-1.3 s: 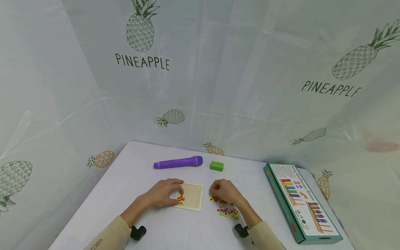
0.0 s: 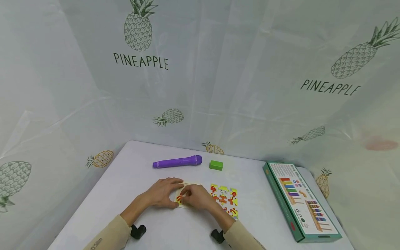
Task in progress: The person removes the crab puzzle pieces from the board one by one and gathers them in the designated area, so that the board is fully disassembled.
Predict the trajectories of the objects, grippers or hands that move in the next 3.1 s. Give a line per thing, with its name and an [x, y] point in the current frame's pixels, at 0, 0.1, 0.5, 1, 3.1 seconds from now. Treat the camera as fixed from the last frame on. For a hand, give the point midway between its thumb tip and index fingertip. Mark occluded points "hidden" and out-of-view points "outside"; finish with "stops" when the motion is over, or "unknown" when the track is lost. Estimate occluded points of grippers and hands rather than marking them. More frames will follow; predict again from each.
yellow and red crab puzzle piece: [179, 199] [179, 199] [179, 199] [184, 196] [214, 206]
right hand: [181, 201] [181, 200] [179, 199] [184, 196] [214, 205]

